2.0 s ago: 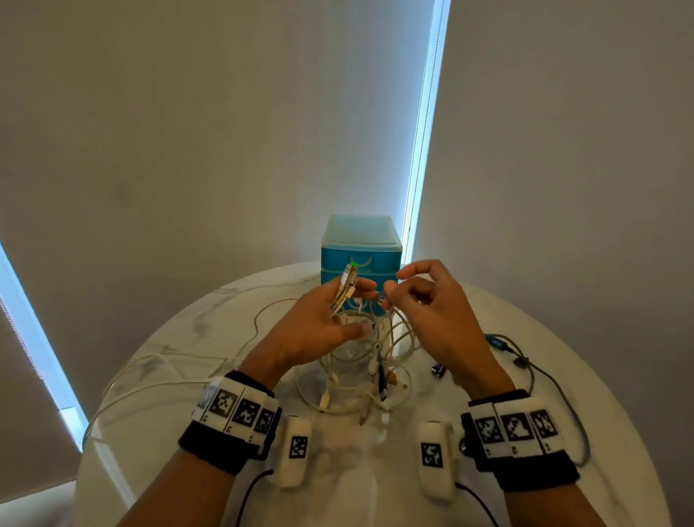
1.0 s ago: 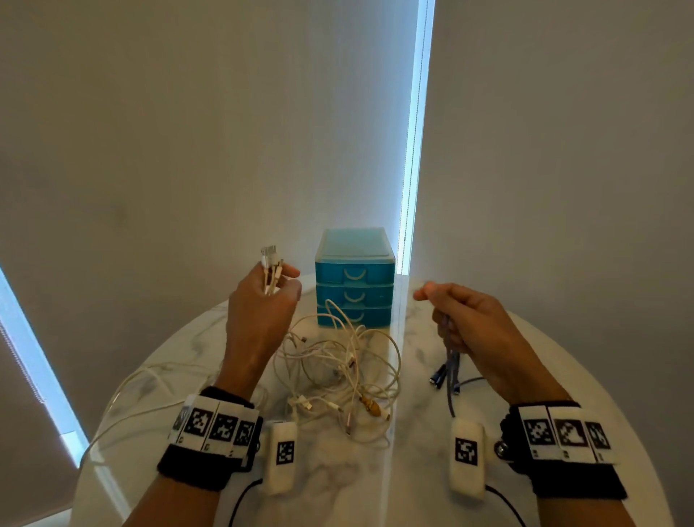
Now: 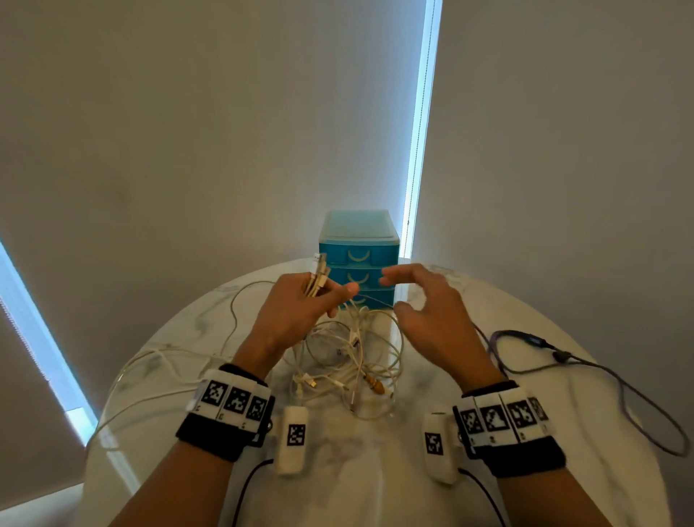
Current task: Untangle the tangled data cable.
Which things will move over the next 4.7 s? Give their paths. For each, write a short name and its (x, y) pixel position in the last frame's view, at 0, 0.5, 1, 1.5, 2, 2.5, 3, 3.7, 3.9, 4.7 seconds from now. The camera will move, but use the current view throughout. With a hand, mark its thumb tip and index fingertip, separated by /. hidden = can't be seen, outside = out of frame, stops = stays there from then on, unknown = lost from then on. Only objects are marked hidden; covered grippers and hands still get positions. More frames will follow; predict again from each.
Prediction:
dark multi-head charging cable: (564, 359) (544, 388) (518, 420) (531, 426) (575, 448) (452, 412) (32, 516) (222, 336) (268, 273) (136, 376)
bunch of white USB cables: (318, 277) (297, 269) (307, 249) (312, 245) (338, 247) (324, 166) (293, 222) (362, 185) (327, 191) (120, 18)
left hand: (353, 281)/(340, 307) (270, 235)/(328, 269) (329, 246)/(339, 245) (327, 244)/(344, 258) (294, 222)/(367, 279) (312, 196)/(318, 234) (101, 211)/(42, 266) (271, 151)/(275, 195) (305, 140)/(340, 207) (114, 8)/(151, 84)
right hand: (399, 307)/(384, 276) (411, 263)/(396, 273) (349, 290)/(335, 308) (332, 301)/(327, 314) (341, 251)/(329, 239) (343, 119)/(329, 130) (506, 177)/(514, 151) (364, 130)/(348, 159) (323, 155)/(299, 178) (255, 357)/(269, 346)

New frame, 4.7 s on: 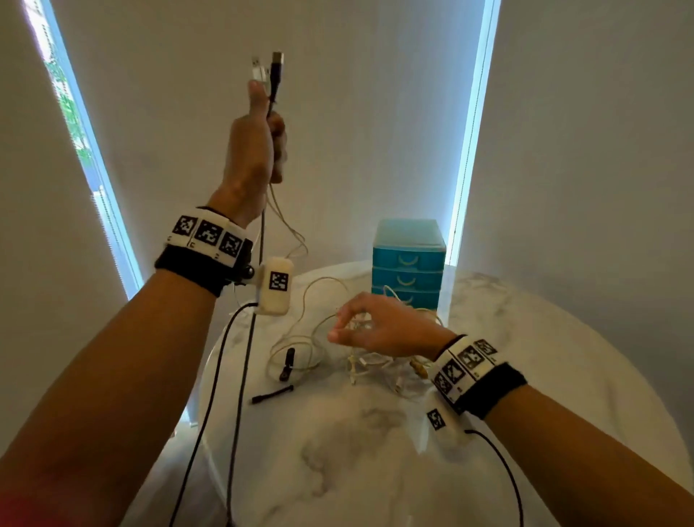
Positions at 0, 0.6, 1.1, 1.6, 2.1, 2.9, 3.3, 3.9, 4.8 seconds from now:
tangle of white data cables: (385, 364) (385, 364) (385, 364) (385, 364) (386, 343) (404, 328) (421, 312) (429, 318) (427, 326)
dark multi-head charging cable: (249, 337) (246, 370) (197, 354) (220, 355) (152, 355) (240, 345) (246, 350) (255, 347) (263, 346)
bunch of white USB cables: (260, 92) (278, 114) (229, 29) (262, 56) (219, 121) (348, 236) (362, 254) (383, 263) (373, 246)
left hand: (255, 85)/(275, 134) (279, 118)/(289, 160) (209, 45)/(236, 75) (237, 35)/(236, 90) (214, 109)/(208, 132) (340, 234)/(354, 260) (357, 251)/(364, 279) (423, 301)/(405, 279) (378, 251)/(379, 280)
right hand: (328, 334)/(336, 328) (274, 317)/(251, 327) (215, 252)/(216, 202) (219, 220)/(213, 228) (365, 317)/(369, 296) (415, 313)/(395, 285) (442, 270)/(441, 267) (443, 277)/(444, 270) (460, 269)/(454, 271)

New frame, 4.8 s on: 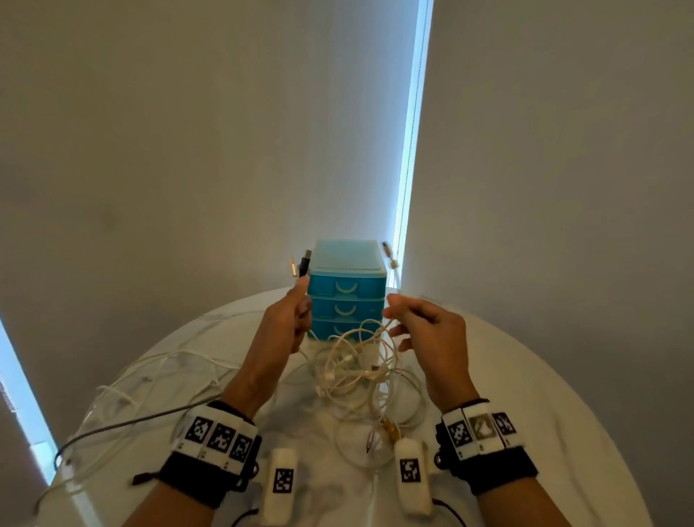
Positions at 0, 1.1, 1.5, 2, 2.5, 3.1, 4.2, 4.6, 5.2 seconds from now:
tangle of white data cables: (360, 375) (348, 380) (356, 368) (348, 367) (340, 366) (342, 362) (333, 366) (338, 366) (347, 347)
dark multi-head charging cable: (136, 420) (105, 420) (118, 420) (116, 422) (113, 424) stops
bunch of white USB cables: (297, 274) (204, 264) (306, 290) (308, 295) (265, 286) (266, 288) (296, 295) (303, 298) (270, 294)
left hand: (304, 279)/(304, 315) (203, 256)/(234, 271) (345, 301)/(341, 312) (342, 305)/(340, 302) (306, 284)/(307, 288) (304, 284)/(305, 288) (328, 301)/(315, 324) (332, 294)/(337, 318) (291, 289)/(303, 307)
right hand: (398, 298)/(392, 300) (366, 314)/(369, 325) (390, 292)/(400, 282) (359, 307)/(374, 287) (355, 359)/(350, 362) (358, 335)/(351, 321) (338, 324)/(333, 327) (342, 322)/(355, 307) (419, 312)/(418, 285)

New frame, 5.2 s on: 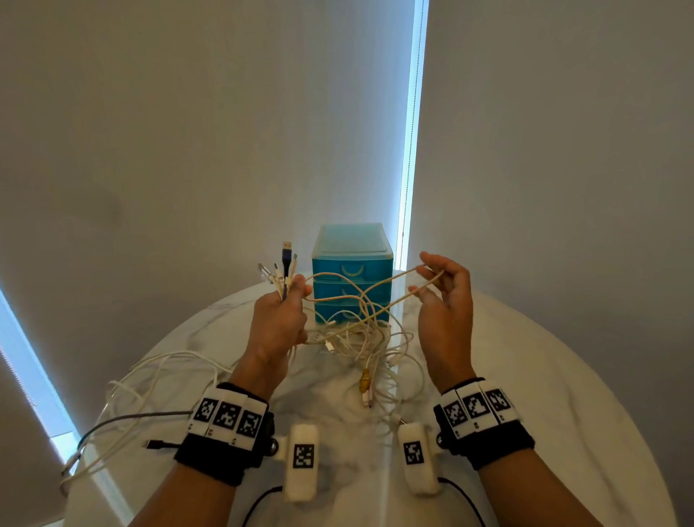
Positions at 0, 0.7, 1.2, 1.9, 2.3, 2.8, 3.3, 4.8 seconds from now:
tangle of white data cables: (358, 329) (365, 331) (358, 335) (372, 351) (366, 347) (370, 358) (381, 328) (367, 352)
bunch of white USB cables: (278, 280) (283, 294) (288, 273) (347, 298) (324, 282) (340, 297) (287, 278) (285, 268)
left hand: (298, 274)/(312, 292) (309, 293)/(311, 310) (324, 278)/(321, 274) (377, 312)/(363, 331) (349, 289)/(355, 298) (362, 318)/(367, 315) (317, 295)/(323, 304) (302, 261)/(316, 288)
right hand: (428, 293)/(427, 265) (454, 263)/(451, 252) (407, 270)/(377, 283) (405, 265)/(377, 269) (444, 289)/(451, 304) (389, 285)/(384, 304) (526, 291)/(536, 284) (432, 277)/(415, 275)

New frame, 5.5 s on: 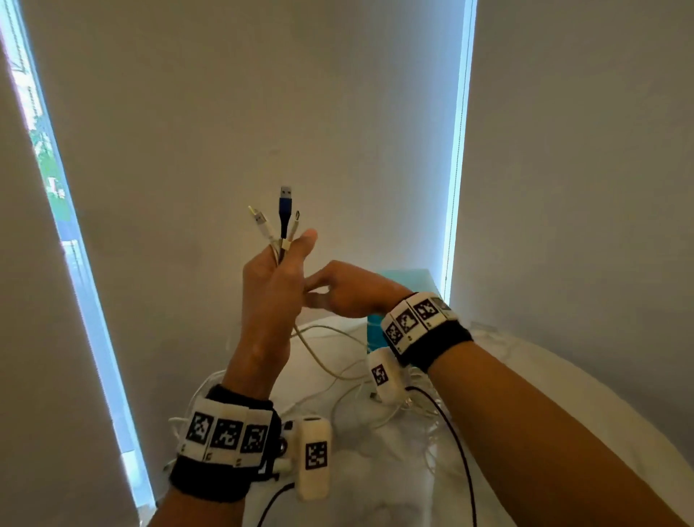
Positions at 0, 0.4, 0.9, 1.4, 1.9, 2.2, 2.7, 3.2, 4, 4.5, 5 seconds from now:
tangle of white data cables: (363, 391) (396, 394) (396, 394) (411, 401) (428, 374) (431, 400) (438, 406) (441, 406) (426, 398) (439, 410) (427, 390)
dark multi-head charging cable: (285, 209) (179, 454) (202, 456) (198, 460) (216, 453) (225, 449) (224, 454) (225, 455) (216, 452) (231, 456) (223, 448)
bunch of white USB cables: (273, 239) (337, 262) (390, 303) (351, 281) (377, 322) (360, 325) (394, 344) (385, 352) (374, 336) (401, 348) (310, 282)
left hand: (310, 233)/(307, 272) (361, 276)/(358, 291) (412, 324)/(410, 326) (377, 293)/(355, 308) (403, 312)/(406, 322) (390, 323)/(391, 333) (408, 359)/(426, 351) (391, 330)/(416, 361) (396, 334)/(405, 355) (421, 353)/(421, 381) (327, 273)/(345, 284)
right hand: (305, 298)/(294, 297) (376, 219)/(350, 243) (392, 251)/(380, 243) (378, 370)/(396, 363) (447, 321)/(443, 314) (420, 364)/(414, 360) (483, 332)/(463, 332) (475, 328)/(464, 315) (441, 342)/(430, 341) (440, 336)/(424, 331) (376, 420)/(380, 386)

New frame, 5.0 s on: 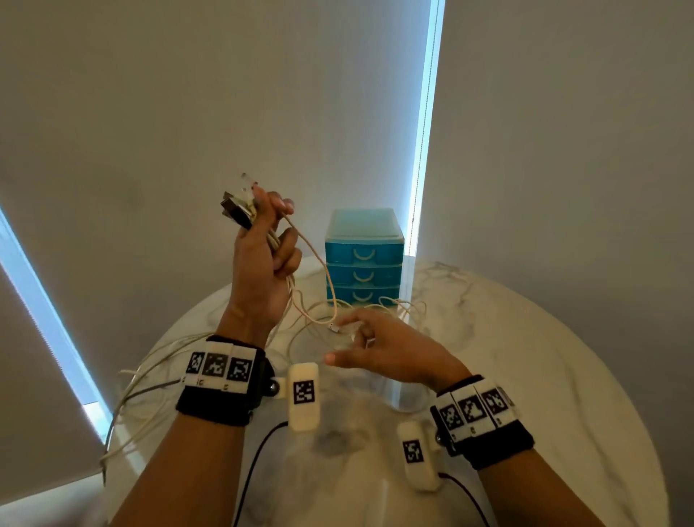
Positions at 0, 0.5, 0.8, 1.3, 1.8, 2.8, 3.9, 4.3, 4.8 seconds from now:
tangle of white data cables: (374, 321) (361, 326) (367, 309) (359, 298) (369, 287) (380, 281) (398, 346) (358, 385) (358, 385)
dark multi-head charging cable: (146, 389) (179, 161) (107, 398) (112, 390) (207, 118) (147, 386) (239, 164) (218, 91) (279, 206)
bunch of white USB cables: (245, 209) (188, 158) (254, 161) (272, 143) (206, 112) (340, 200) (232, 165) (204, 67) (275, 193)
left hand: (266, 199)/(285, 210) (209, 137)/(231, 156) (304, 151)/(299, 189) (324, 141)/(320, 159) (268, 89)/(267, 104) (383, 214)/(377, 221) (285, 165)/(278, 186) (237, 54)/(265, 118) (297, 180)/(290, 239)
right hand: (325, 355)/(333, 322) (347, 273)/(341, 277) (404, 84)/(388, 99) (350, 224)/(354, 232) (398, 264)/(414, 232) (391, 144)/(382, 156) (451, 193)/(446, 221) (248, 275)/(239, 261) (367, 241)/(346, 239)

